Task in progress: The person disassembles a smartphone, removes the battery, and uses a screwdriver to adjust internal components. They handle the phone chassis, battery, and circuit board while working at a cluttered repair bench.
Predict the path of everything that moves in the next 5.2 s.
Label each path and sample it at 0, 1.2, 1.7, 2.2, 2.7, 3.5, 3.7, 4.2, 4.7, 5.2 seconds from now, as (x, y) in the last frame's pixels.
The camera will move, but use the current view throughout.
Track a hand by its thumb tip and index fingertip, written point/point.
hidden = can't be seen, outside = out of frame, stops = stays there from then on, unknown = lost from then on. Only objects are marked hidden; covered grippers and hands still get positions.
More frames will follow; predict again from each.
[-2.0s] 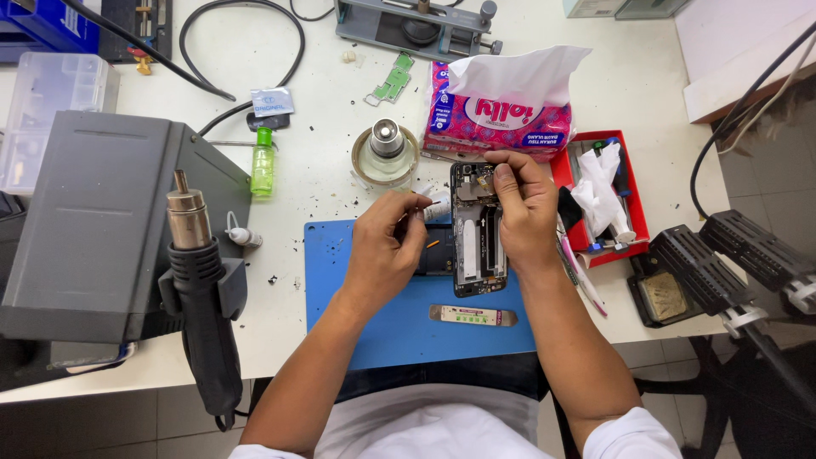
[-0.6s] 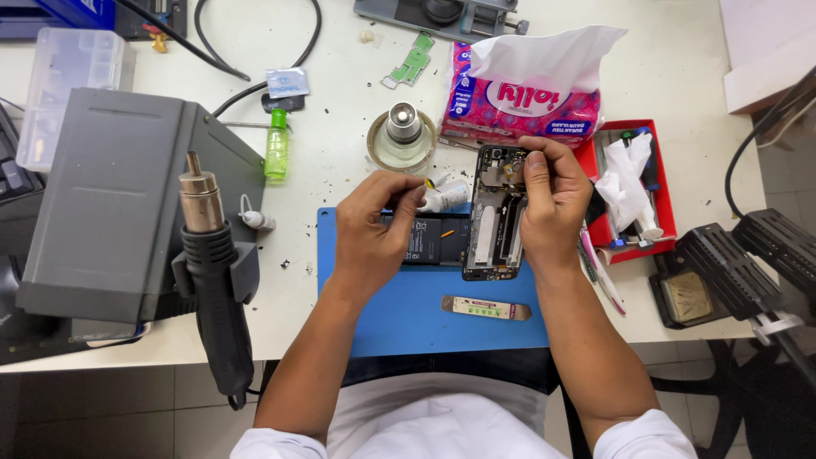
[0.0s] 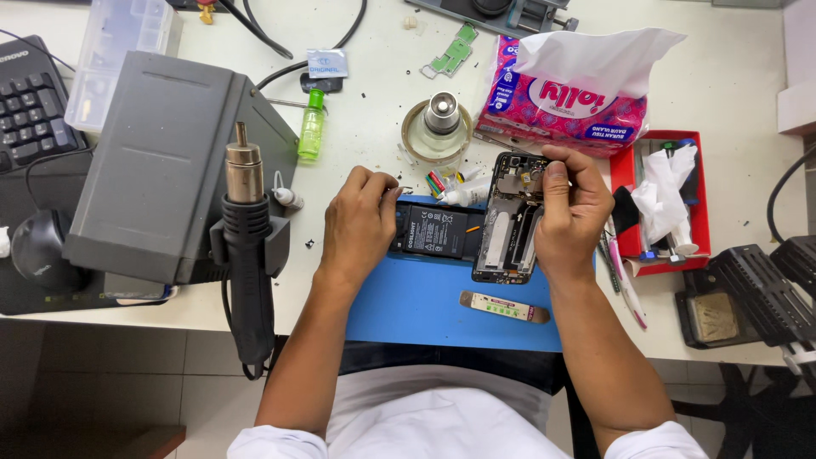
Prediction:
opened smartphone chassis: (511, 218) (537, 206) (538, 218) (523, 227) (516, 215) (514, 206) (513, 207) (508, 212) (493, 224) (485, 237)
left hand: (395, 189)/(394, 189) (481, 236)/(473, 236) (498, 192)/(507, 173) (499, 202)/(508, 149) (481, 194)/(493, 141) (478, 189)/(490, 143) (480, 190)/(490, 144) (499, 199)/(510, 157) (483, 202)/(510, 175) (484, 214)/(511, 189)
right hand: (554, 163)/(543, 150) (590, 152)/(579, 138) (567, 151)/(556, 136) (551, 162)/(538, 150) (537, 198)/(544, 133) (512, 219)/(547, 128) (506, 220)/(544, 129) (508, 195)/(545, 121) (519, 176)/(523, 150) (535, 164)/(525, 174)

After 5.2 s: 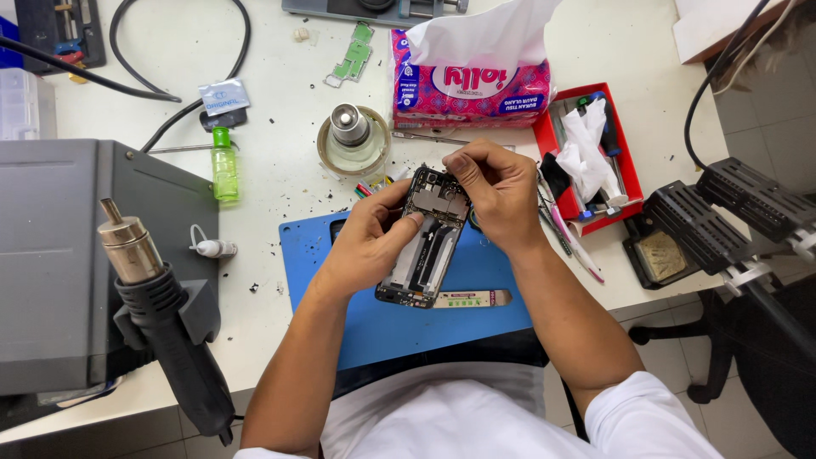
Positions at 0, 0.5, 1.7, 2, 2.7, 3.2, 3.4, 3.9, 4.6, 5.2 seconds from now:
opened smartphone chassis: (423, 237) (410, 222) (411, 217) (412, 214) (413, 208) (411, 216) (406, 238) stops
left hand: (418, 214)/(439, 182) (402, 196)/(417, 160) (403, 187)/(430, 148) (403, 187)/(429, 145) (417, 198)/(436, 159) (413, 198)/(436, 172) (418, 198)/(445, 174) (403, 198)/(444, 194) (407, 195)/(446, 200) (413, 179)/(457, 207)
right hand: (452, 154)/(445, 165) (447, 172)/(442, 151) (431, 184)/(436, 162) (432, 181)/(442, 147) (438, 180)/(444, 176) (435, 189)/(445, 182) (433, 183)/(446, 185) (421, 169)/(440, 179) (411, 180)/(436, 183) (410, 166)/(431, 180)

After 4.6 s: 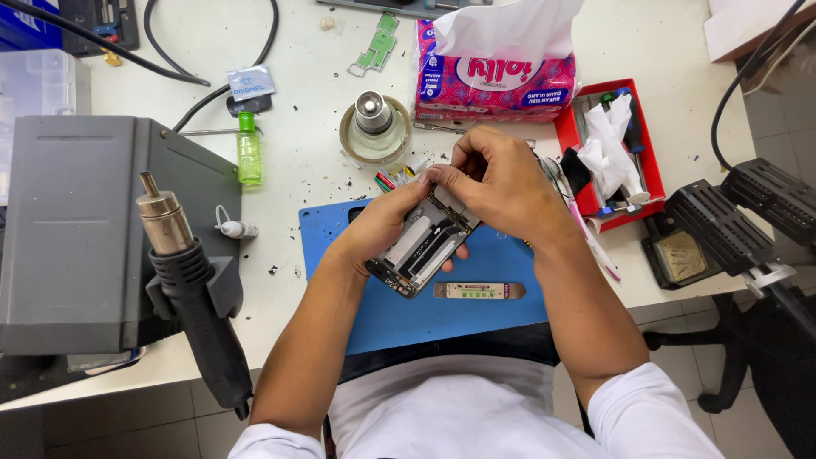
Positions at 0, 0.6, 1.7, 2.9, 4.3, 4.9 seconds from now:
opened smartphone chassis: (425, 233) (425, 231) (416, 200) (455, 237) (433, 218) (428, 219)
thin green-handled precision tool: hidden hidden hidden (569, 204) (529, 206) (512, 220)
left hand: (427, 184)/(465, 191) (435, 167)/(476, 198) (385, 152)/(450, 162) (449, 204)/(451, 147) (414, 183)/(421, 124) (428, 184)/(430, 138)
right hand: (432, 168)/(457, 172) (432, 155)/(452, 169) (465, 160)/(462, 143) (577, 219)/(576, 209) (523, 175)/(533, 166) (510, 194)/(504, 192)

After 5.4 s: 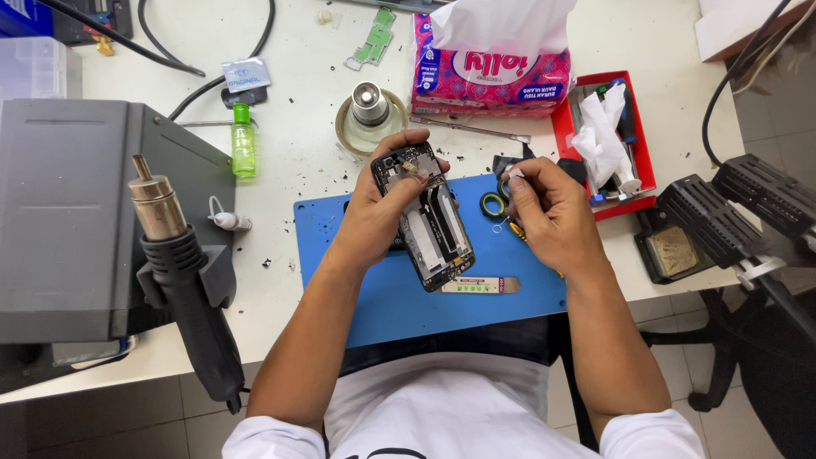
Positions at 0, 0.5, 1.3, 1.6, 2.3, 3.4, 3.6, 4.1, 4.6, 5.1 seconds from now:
opened smartphone chassis: (423, 215) (420, 210) (425, 198) (433, 196) (397, 162) (388, 158) (393, 160) stops
thin green-handled precision tool: (513, 204) (527, 205) (522, 218) (521, 235) (514, 230) (497, 220) (498, 221) (499, 216) (500, 213) (497, 222)
left hand: (422, 177)/(424, 136) (416, 164)/(419, 130) (425, 174)/(430, 153) (450, 185)/(447, 173) (427, 178)/(429, 155) (428, 182)/(434, 140) (432, 186)/(440, 145) (430, 185)/(437, 142) (428, 183)/(434, 144) (432, 186)/(441, 146)
right hand: (516, 177)/(503, 179) (526, 170)/(512, 167) (520, 212)/(495, 199) (494, 232)/(493, 199) (477, 218)/(476, 215) (470, 200)/(463, 207) (467, 201)/(460, 207) (467, 197)/(460, 196) (462, 191)/(455, 184) (465, 208)/(460, 212)

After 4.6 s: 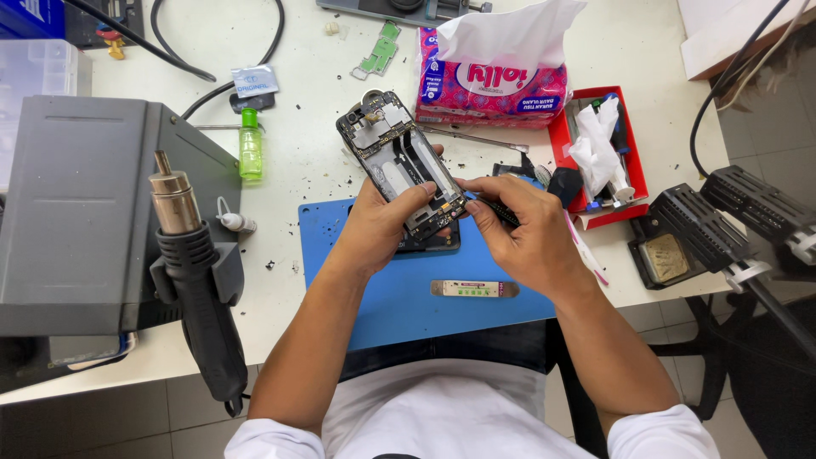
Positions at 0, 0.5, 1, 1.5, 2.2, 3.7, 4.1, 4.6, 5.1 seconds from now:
opened smartphone chassis: (402, 166) (404, 168) (410, 175) stops
thin green-handled precision tool: (505, 215) (501, 224) (488, 225) (489, 227) (487, 227) (485, 225) (491, 222) (487, 225) (498, 226)
left hand: (435, 187)/(440, 150) (439, 190)/(447, 152) (438, 201)/(452, 165) (441, 202)/(456, 165) (440, 199)/(452, 162) (443, 190)/(452, 160) (439, 191)/(452, 157) (441, 185)/(440, 167) (435, 175)/(444, 142)
right hand: (468, 194)/(462, 187) (470, 211)/(466, 215) (467, 217)/(464, 223) (473, 222)/(468, 223) (471, 218)/(464, 223) (463, 217)/(458, 218) (466, 211)/(466, 214) (460, 214)/(457, 215) (474, 220)/(470, 216)

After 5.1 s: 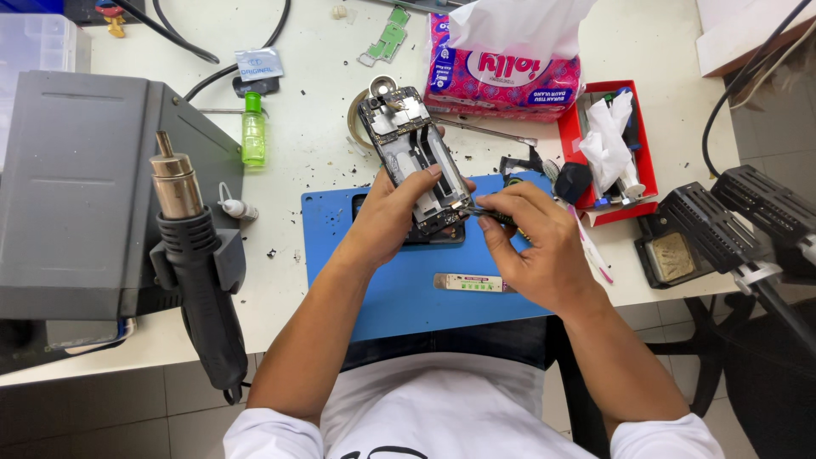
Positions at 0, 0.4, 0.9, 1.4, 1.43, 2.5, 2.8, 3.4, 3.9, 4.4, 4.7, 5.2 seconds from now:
opened smartphone chassis: (416, 162) (402, 154) (398, 151) (350, 175) (345, 182) (340, 239) (339, 239) (342, 238) (353, 235) (358, 236) (355, 238) (348, 238)
thin green-handled precision tool: (505, 219) (491, 259) (501, 253) (534, 244) (528, 247) (476, 297) (459, 303) (446, 307) (460, 306) (469, 302) (481, 309) (505, 261)
small dark circuit board: hidden hidden hidden hidden hidden (403, 242) (403, 242) (406, 245) (415, 253) (423, 252) (423, 252) (451, 240)
small orange flex cable: (464, 209) (452, 232) (443, 220) (435, 208) stops
left hand: (441, 165)/(451, 132) (430, 170)/(432, 122) (429, 166)/(431, 115) (398, 181)/(369, 133) (395, 184)/(364, 137) (376, 219)/(337, 202) (374, 219)/(337, 202) (377, 219)/(346, 199) (386, 223)/(362, 194) (393, 226)/(364, 195) (393, 228)/(362, 196) (386, 228)/(356, 198)
right hand: (480, 213)/(477, 209) (463, 245)/(464, 241) (507, 218)/(488, 213) (489, 239)/(473, 214) (488, 242)/(472, 217) (433, 280)/(421, 270) (425, 278)/(413, 272) (422, 285)/(406, 283) (427, 285)/(417, 282) (435, 278)/(426, 250) (446, 279)/(432, 259) (470, 243)/(464, 231)

